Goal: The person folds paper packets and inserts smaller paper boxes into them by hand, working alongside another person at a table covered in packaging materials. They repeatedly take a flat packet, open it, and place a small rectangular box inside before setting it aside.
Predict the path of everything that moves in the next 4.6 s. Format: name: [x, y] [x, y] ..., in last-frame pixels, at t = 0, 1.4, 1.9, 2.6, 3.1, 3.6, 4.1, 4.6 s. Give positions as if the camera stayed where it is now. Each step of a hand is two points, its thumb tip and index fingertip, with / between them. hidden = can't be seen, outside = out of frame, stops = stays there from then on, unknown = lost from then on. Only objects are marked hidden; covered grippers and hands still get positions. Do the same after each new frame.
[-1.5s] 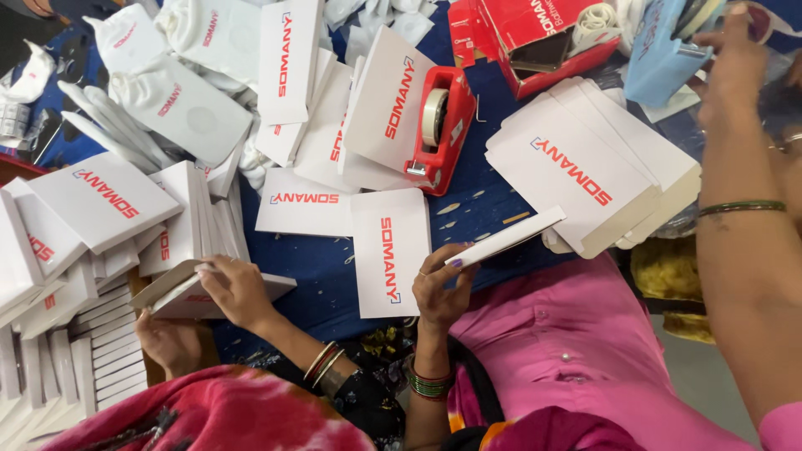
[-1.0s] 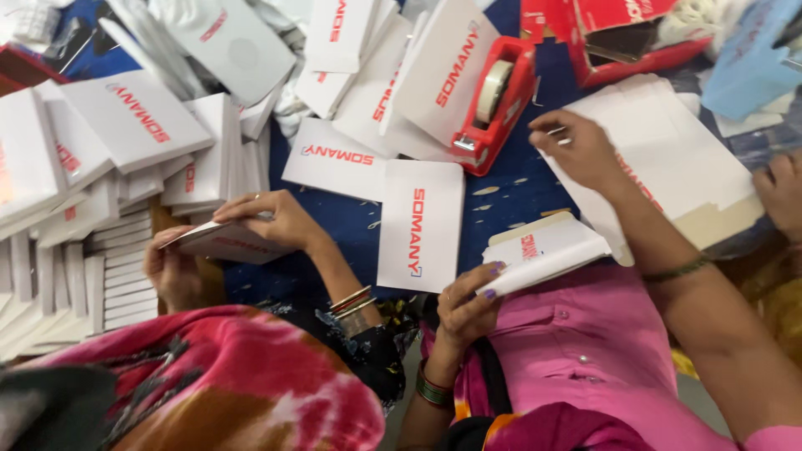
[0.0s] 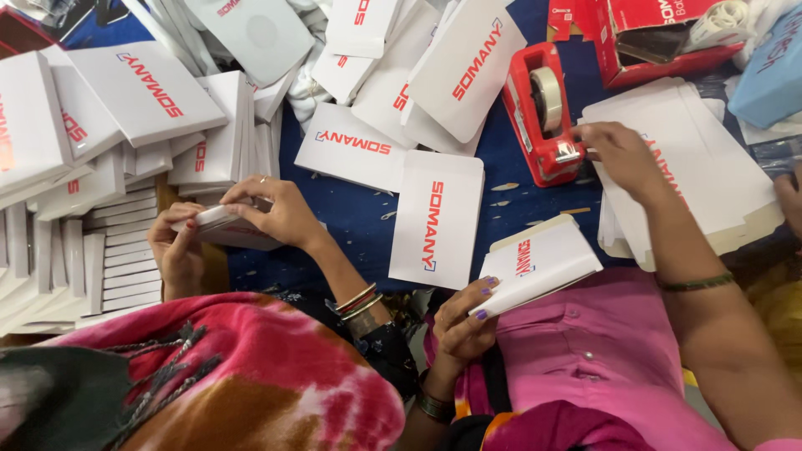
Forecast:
white SOMANY paper packet: [539, 263] [589, 228] [603, 221] [601, 223] [681, 124] [388, 12] stops
red tape dispenser: [543, 113] [559, 108] stops
left hand: [504, 304]/[480, 312] [542, 270]/[531, 274] [563, 263]/[563, 260] [570, 263]/[579, 224] [529, 269]/[505, 228] [568, 357]/[581, 320] [588, 352]/[594, 322] [588, 356]/[599, 318]
right hand: [589, 132]/[577, 133] [655, 310]/[649, 298] [610, 254]/[609, 243] [594, 243]/[647, 189] [695, 170]/[734, 133] [607, 253]/[583, 237] [651, 370]/[646, 358] [677, 269]/[677, 239]

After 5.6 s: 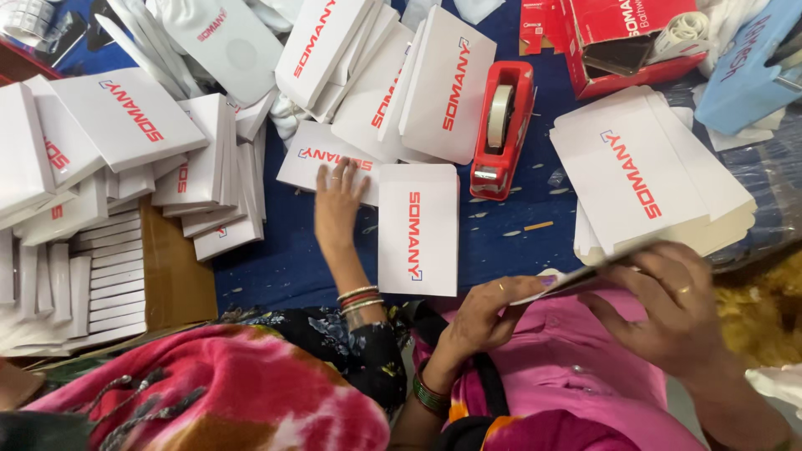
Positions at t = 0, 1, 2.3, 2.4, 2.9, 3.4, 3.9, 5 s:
white SOMANY paper packet: [608, 263] [583, 334] [555, 262] [558, 257] [549, 279] [518, 253] [564, 275] [554, 292]
left hand: [521, 300]/[545, 280] [488, 375]/[591, 289] [561, 336]/[518, 234] [558, 315]/[525, 239] [515, 291]/[515, 272] [502, 275]/[499, 261] [511, 305]/[512, 284] [504, 305]/[477, 284]
right hand: [586, 298]/[606, 267] [199, 189]/[199, 140] [572, 273]/[550, 230] [561, 264]/[554, 230] [588, 288]/[551, 247] [551, 292]/[549, 254] [567, 289]/[571, 264] [585, 283]/[610, 255]

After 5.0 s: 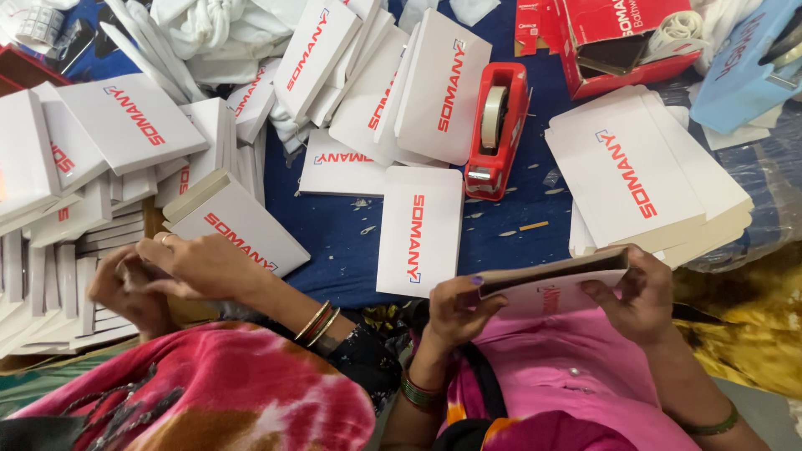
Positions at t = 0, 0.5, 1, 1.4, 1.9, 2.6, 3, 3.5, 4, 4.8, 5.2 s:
white SOMANY paper packet: [549, 287] [550, 298] [553, 289] [556, 290] [563, 297] [571, 309] [576, 309] [577, 307] [580, 306] [519, 311] [467, 316]
left hand: [505, 305]/[477, 284] [513, 294]/[504, 283] [508, 262]/[506, 254] [503, 263]/[507, 249] [528, 278]/[520, 267] [533, 296]/[545, 280] [544, 296]/[552, 274] [544, 282]/[552, 273] [549, 280]/[554, 268] [470, 343]/[467, 343] [259, 256]/[254, 252]
right hand: [588, 285]/[611, 257] [592, 282]/[606, 264] [611, 247]/[602, 249] [617, 256]/[614, 237] [613, 275]/[611, 256] [629, 288]/[621, 278] [643, 290]/[632, 281] [628, 286]/[625, 275] [631, 290]/[625, 281] [587, 251]/[586, 249] [488, 193]/[499, 167]

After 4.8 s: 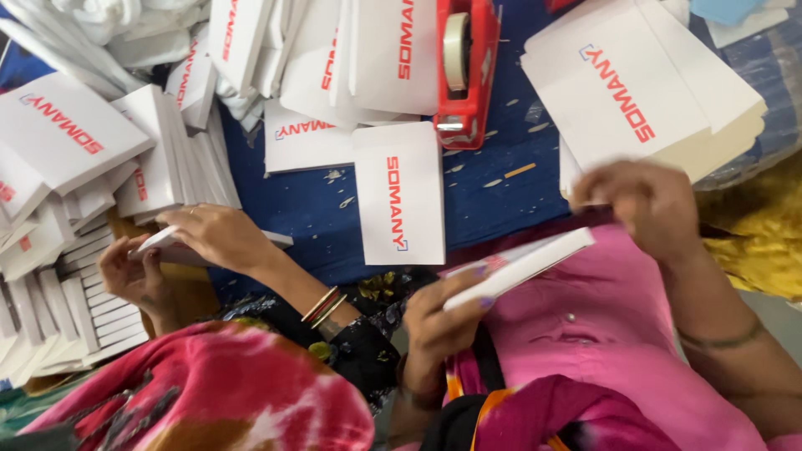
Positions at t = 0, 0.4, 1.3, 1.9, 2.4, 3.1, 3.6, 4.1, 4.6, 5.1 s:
white SOMANY paper packet: [519, 267] [467, 276] [478, 261] [522, 256] [555, 242] [568, 218] [559, 227] [563, 240] [557, 239] [467, 96]
red tape dispenser: [465, 69] [485, 68] [482, 67] [498, 64] stops
left hand: [471, 304]/[467, 306] [239, 247]/[231, 243] [465, 159]/[506, 154] [492, 132]/[555, 122] [474, 142]/[508, 117] [544, 265]/[548, 261] [555, 264]/[533, 245] [552, 284]/[569, 256] [534, 274]/[525, 224] [459, 268]/[418, 233]
right hand: [588, 194]/[587, 191] [477, 139]/[486, 108] [543, 87]/[550, 95] [552, 131]/[551, 144] [649, 299]/[648, 292] [599, 248]/[592, 235] [571, 235]/[644, 131] [570, 247]/[613, 143] [578, 253]/[605, 188] [499, 68]/[501, 59]

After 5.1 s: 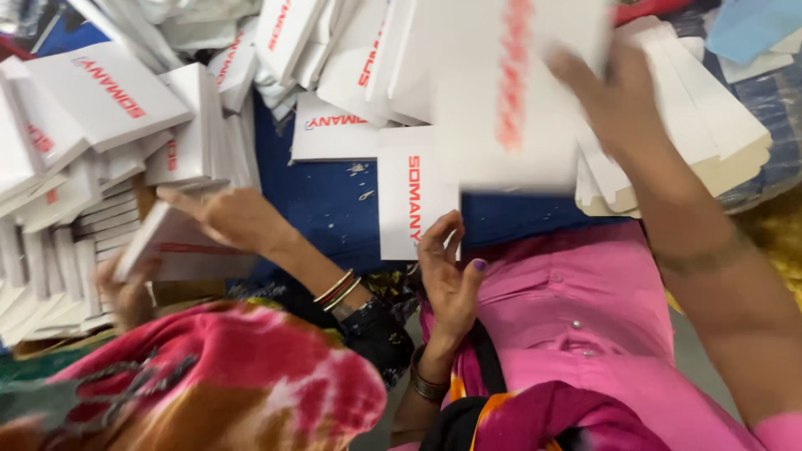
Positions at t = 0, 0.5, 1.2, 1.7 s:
white SOMANY paper packet: [520, 81] [388, 2] stops
white SOMANY paper packet: [652, 106] [652, 106] [675, 92] [684, 104]
left hand: [483, 257]/[446, 218] [538, 253]/[536, 242] [571, 257]/[575, 247] [574, 258]/[579, 250]
right hand: [554, 59]/[554, 51] [640, 160]/[663, 125] [634, 199]/[673, 148] [626, 212]/[648, 183]

